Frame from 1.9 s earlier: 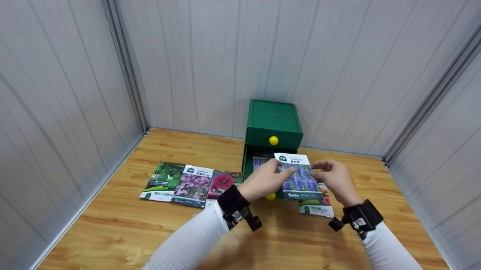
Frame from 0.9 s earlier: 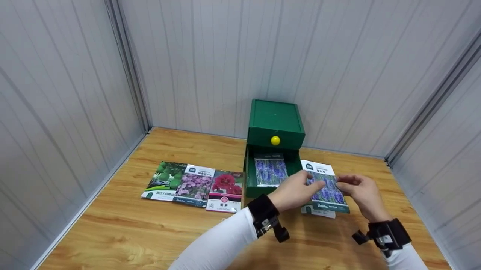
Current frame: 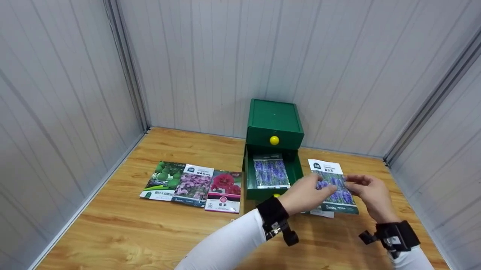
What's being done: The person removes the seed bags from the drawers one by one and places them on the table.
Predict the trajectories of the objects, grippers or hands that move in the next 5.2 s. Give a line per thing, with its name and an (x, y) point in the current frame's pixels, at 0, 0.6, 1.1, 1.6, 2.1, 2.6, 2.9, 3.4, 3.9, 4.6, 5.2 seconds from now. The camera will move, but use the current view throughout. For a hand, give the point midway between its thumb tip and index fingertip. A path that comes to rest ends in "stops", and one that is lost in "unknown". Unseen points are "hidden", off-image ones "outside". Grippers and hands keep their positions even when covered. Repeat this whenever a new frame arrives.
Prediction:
lavender seed packet: (333, 187) (342, 194) (347, 199) (347, 203) (347, 205) (349, 204) (350, 204) (349, 204) (350, 204) (347, 201) (345, 200)
left hand: (327, 181) (338, 195) (339, 210) (341, 221) (343, 232) (344, 236) (345, 236) (344, 239) (345, 237) (347, 239) (348, 235)
right hand: (343, 178) (353, 182) (357, 190) (358, 196) (357, 198) (361, 198) (363, 197) (361, 196) (362, 197) (360, 197) (358, 196)

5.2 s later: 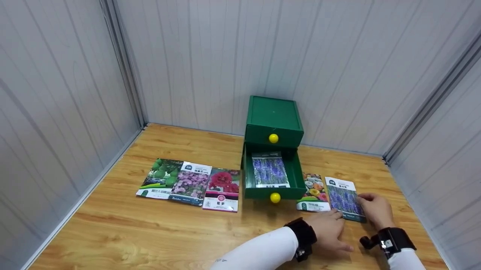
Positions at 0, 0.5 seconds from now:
left hand: (347, 234) (341, 196)
right hand: (357, 195) (346, 181)

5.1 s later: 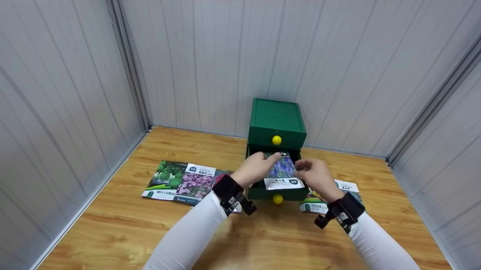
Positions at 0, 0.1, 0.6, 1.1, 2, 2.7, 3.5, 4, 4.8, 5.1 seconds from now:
lavender seed packet: (283, 171) (284, 172) (290, 176) (298, 176) (324, 178) (337, 183) (347, 191) (352, 197) (359, 208) (359, 210)
left hand: (272, 155) (274, 158) (280, 162) (290, 166) (318, 173) (332, 179) (346, 195) (351, 208) (361, 225) (362, 230)
right hand: (293, 166) (294, 167) (301, 171) (312, 172) (338, 177) (353, 181) (363, 191) (370, 196) (377, 208) (377, 211)

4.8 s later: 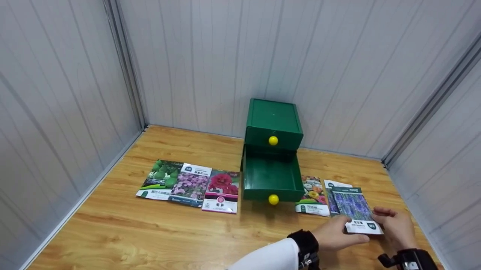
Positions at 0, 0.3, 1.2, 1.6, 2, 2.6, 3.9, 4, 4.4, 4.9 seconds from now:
lavender seed packet: (355, 210) (355, 211) (365, 210) (367, 212) (362, 210) (371, 208) (373, 200) (377, 208) stops
left hand: (356, 226) (357, 232) (365, 233) (369, 238) (369, 239) (369, 239) (360, 222) (356, 218) (326, 203) (282, 188)
right hand: (372, 210) (372, 212) (379, 212) (382, 214) (374, 215) (373, 218) (367, 204) (361, 201) (335, 193) (308, 192)

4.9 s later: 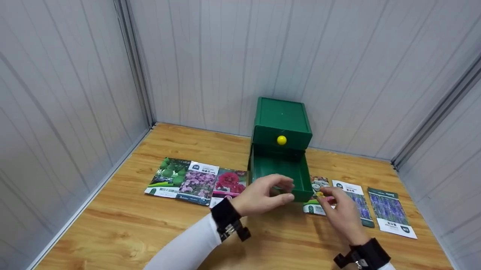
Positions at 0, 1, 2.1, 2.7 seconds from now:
green drawer with yellow knob: (281, 175) (277, 181) (278, 168) (278, 165)
left hand: (291, 188) (264, 201) (261, 181) (255, 131)
right hand: (317, 192) (306, 200) (289, 186) (274, 179)

